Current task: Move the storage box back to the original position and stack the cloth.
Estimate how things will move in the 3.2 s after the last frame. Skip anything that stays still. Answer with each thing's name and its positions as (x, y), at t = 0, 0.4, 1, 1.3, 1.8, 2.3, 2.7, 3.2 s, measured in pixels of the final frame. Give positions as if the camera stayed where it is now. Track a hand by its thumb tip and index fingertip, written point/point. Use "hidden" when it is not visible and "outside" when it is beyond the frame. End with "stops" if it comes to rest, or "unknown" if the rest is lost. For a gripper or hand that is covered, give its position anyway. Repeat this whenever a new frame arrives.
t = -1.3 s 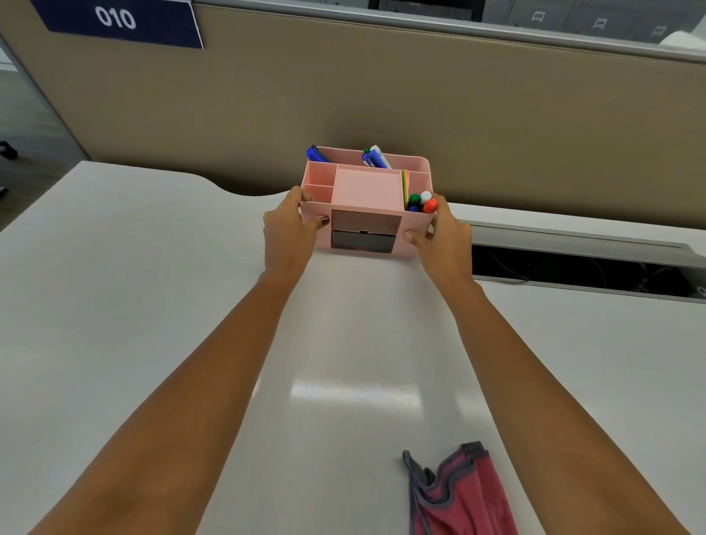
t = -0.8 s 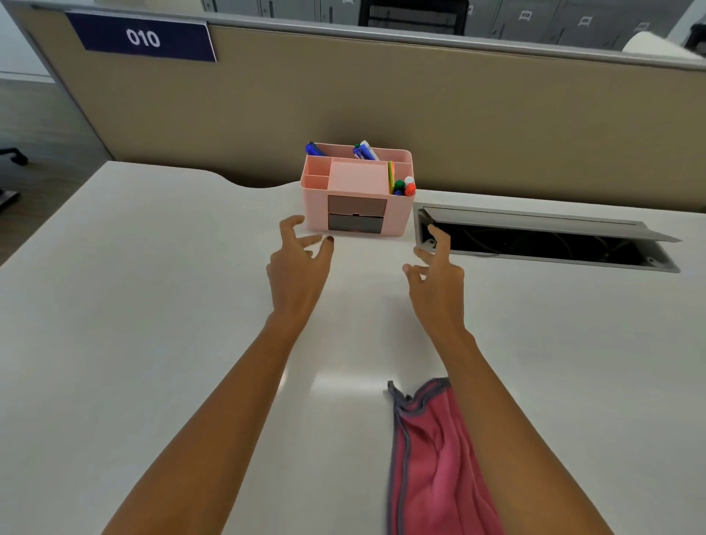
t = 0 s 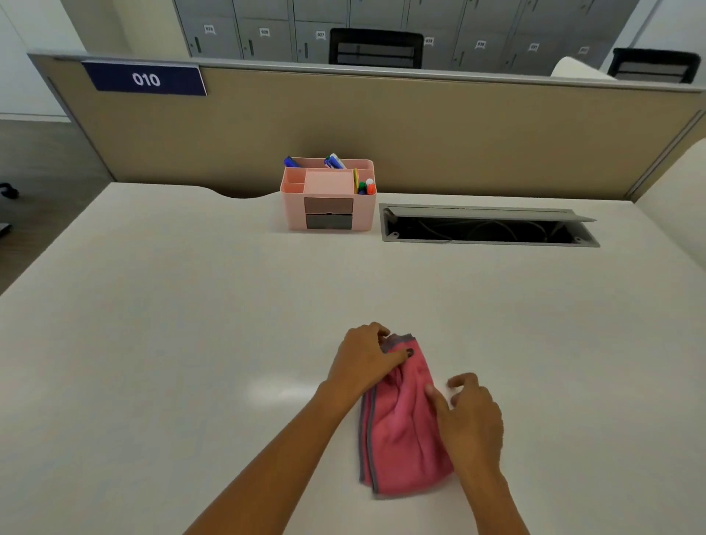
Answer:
pink cloth with gray trim: (403, 417) (403, 415) (416, 369) (422, 367) (488, 342) (597, 322) (646, 289) (633, 286)
left hand: (410, 350)/(387, 330) (408, 353)/(388, 349) (378, 333)/(373, 334) (388, 349)/(398, 326) (477, 340)/(458, 294) (602, 316)/(602, 283) (641, 290)/(644, 256) (644, 284)/(629, 251)
right hand: (432, 385)/(452, 385) (432, 422)/(449, 426) (476, 374)/(495, 362) (470, 371)/(471, 345) (545, 346)/(559, 310) (666, 319)/(685, 313) (704, 294)/outside (697, 288)/(704, 267)

